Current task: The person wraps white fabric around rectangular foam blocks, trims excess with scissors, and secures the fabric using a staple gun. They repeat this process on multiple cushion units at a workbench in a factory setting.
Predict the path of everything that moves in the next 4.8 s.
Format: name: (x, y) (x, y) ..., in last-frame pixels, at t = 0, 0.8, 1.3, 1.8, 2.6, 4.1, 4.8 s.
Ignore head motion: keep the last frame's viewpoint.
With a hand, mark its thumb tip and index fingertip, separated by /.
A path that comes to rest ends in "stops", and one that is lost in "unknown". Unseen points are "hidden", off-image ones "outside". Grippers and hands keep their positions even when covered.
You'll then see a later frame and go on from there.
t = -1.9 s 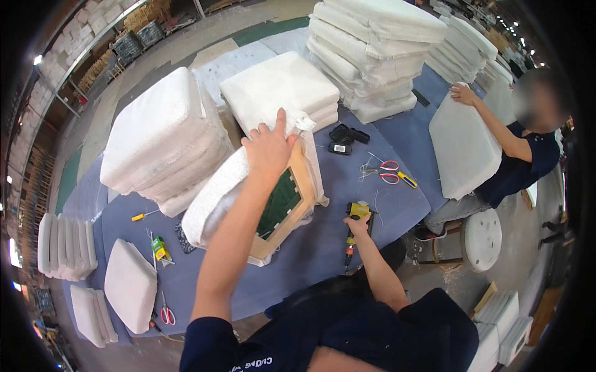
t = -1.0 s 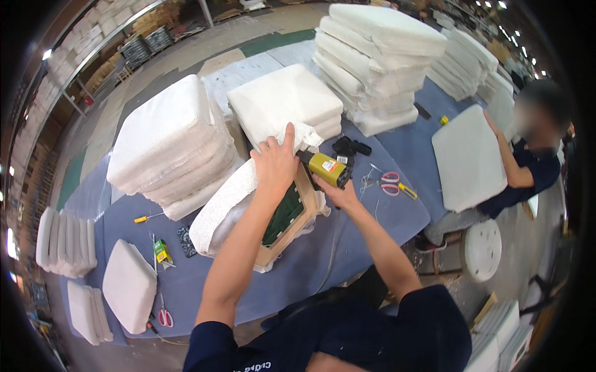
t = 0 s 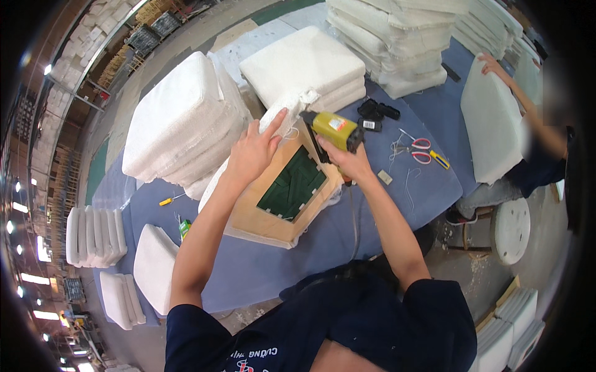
yellow and black staple gun: (333, 131) (314, 158) (296, 176) (302, 160) (296, 188) (276, 218) (283, 225)
left hand: (277, 141)/(284, 112) (283, 153)/(289, 117) (256, 159)/(259, 132) (262, 162)/(266, 132) (229, 161)/(235, 142) (236, 202)/(231, 173) (248, 223)/(239, 181)
right hand: (318, 143)/(318, 135) (303, 172)/(305, 156) (289, 190)/(293, 176) (289, 172)/(292, 162) (287, 204)/(297, 181) (282, 236)/(281, 208) (285, 244)/(281, 211)

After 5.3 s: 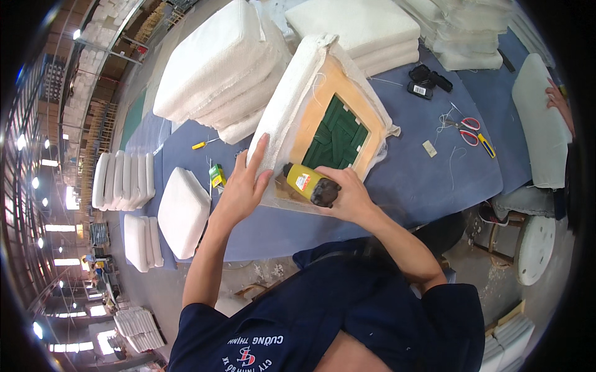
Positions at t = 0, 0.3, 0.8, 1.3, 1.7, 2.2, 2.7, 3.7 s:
white cushion with wooden base and green webbing: (319, 126) (320, 128) (323, 129) (350, 151) (365, 170) (367, 120) (401, 75) (360, 5)
yellow and black staple gun: (310, 184) (308, 190) (305, 211) (419, 172) (422, 171) stops
left hand: (266, 174)/(262, 137) (268, 183)/(267, 139) (273, 193)/(265, 136) (335, 237)/(271, 199) (365, 244)/(305, 215) (363, 186)/(334, 137) (373, 184)/(361, 168) (322, 213)/(311, 203)
right hand: (315, 204)/(315, 176) (310, 208)/(310, 185) (307, 225)/(305, 201) (409, 194)/(415, 175) (416, 199)/(415, 180) (376, 229)/(405, 171) (429, 88)/(449, 64) (370, 30)/(356, 17)

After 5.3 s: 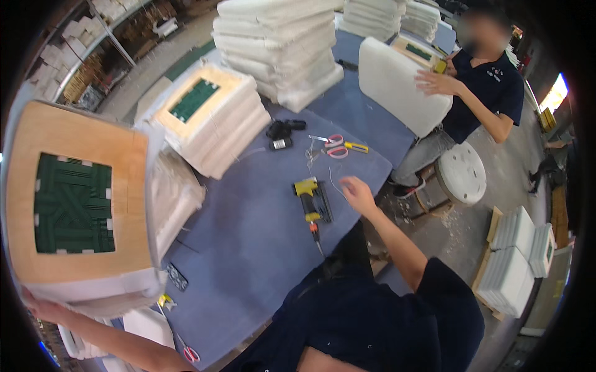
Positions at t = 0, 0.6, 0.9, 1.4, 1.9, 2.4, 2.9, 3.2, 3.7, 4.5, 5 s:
white cushion with loose fabric and wooden base: (79, 205) (253, 257) (254, 244) (266, 241) (273, 248) (276, 260) (277, 258) (275, 257) stops
red and white scissors: (332, 144) (332, 144) (340, 160) (378, 228) (379, 246) (352, 305) (351, 308) (350, 309) (348, 310) stops
right hand: (345, 188)/(343, 182) (328, 157)/(326, 146) (333, 167)/(336, 157) (363, 234)/(361, 228) (370, 246)/(369, 244) (353, 298)/(360, 304) (347, 293)/(357, 305) (348, 298)/(356, 310) (347, 297)/(357, 311) (341, 296)/(349, 312) (344, 293)/(351, 308)

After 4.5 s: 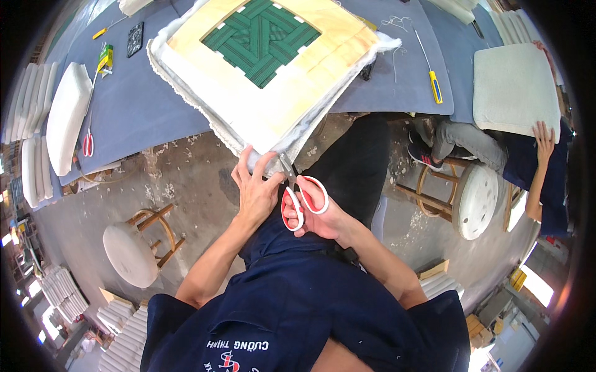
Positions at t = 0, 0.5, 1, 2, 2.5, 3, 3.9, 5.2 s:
white cushion with loose fabric and wooden base: (263, 52) (263, 54) (263, 50) (261, 48) (262, 50) (265, 49) (258, 54) (204, 44)
red and white scissors: (297, 191) (301, 189) (299, 186) (295, 179) (303, 185) (322, 196) (344, 162) (362, 90)
left hand: (277, 183)/(280, 180) (277, 182)/(280, 179) (276, 178)/(278, 174) (272, 155)/(277, 150) (271, 151)/(276, 147) (235, 169)/(236, 163) (170, 55)/(164, 50) (266, 123)/(261, 103)
right hand: (300, 173)/(291, 205) (306, 172)/(297, 202) (303, 171)/(296, 199) (295, 162)/(291, 192) (302, 167)/(298, 197) (322, 184)/(318, 210) (328, 161)/(322, 161) (344, 79)/(360, 78)

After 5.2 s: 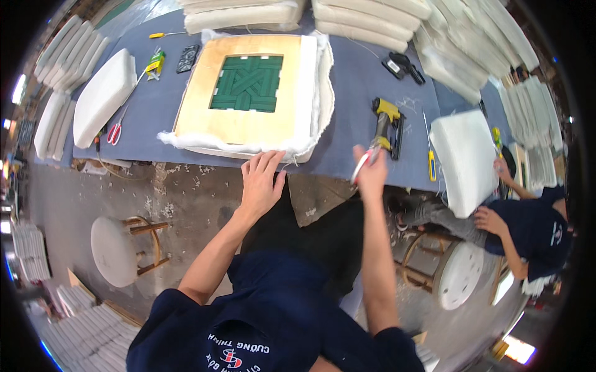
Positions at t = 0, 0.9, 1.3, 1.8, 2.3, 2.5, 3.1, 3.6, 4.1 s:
white cushion with loose fabric and wooden base: (250, 90) (253, 101) (254, 98) (254, 100) (253, 103) (253, 103) (256, 105) stops
red and white scissors: (366, 161) (327, 189) (335, 199) (316, 231) (311, 220) (313, 212) stops
left hand: (282, 173)/(281, 154) (295, 187)/(301, 176) (290, 193)/(292, 177) (293, 195)/(293, 191) (294, 199)/(293, 197) (295, 199)/(296, 196) (298, 202)/(297, 200) (298, 200)/(300, 196) (298, 201)/(301, 196)
right hand: (352, 149)/(366, 151) (314, 187)/(320, 189) (318, 198)/(319, 199) (305, 242)/(307, 243) (320, 204)/(303, 234) (323, 191)/(303, 221) (320, 192)/(299, 222) stops

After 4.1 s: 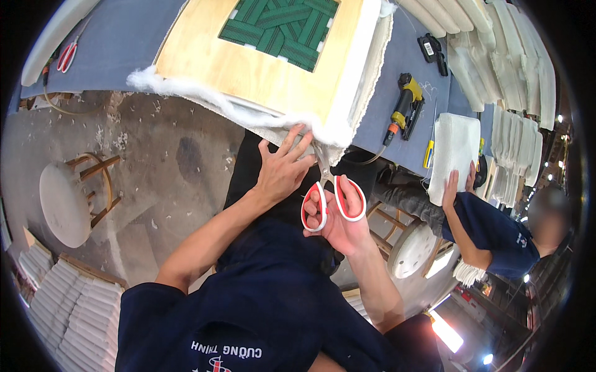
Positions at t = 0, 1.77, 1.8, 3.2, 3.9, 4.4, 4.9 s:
white cushion with loose fabric and wooden base: (277, 39) (279, 34) (280, 32) (283, 30) (425, 13) (537, 136) (535, 128)
red and white scissors: (329, 188) (317, 188) (319, 187) (402, 109) (453, 143) stops
left hand: (304, 165)/(311, 161) (306, 155)/(306, 144) (308, 153)/(307, 140) (186, 68)/(168, 75) unknown
right hand: (348, 173)/(318, 201) (319, 173)/(310, 195) (319, 174)/(311, 196) (396, 121)/(401, 116) (354, 156)/(355, 151) (518, 164)/(545, 165) (522, 156)/(548, 158)

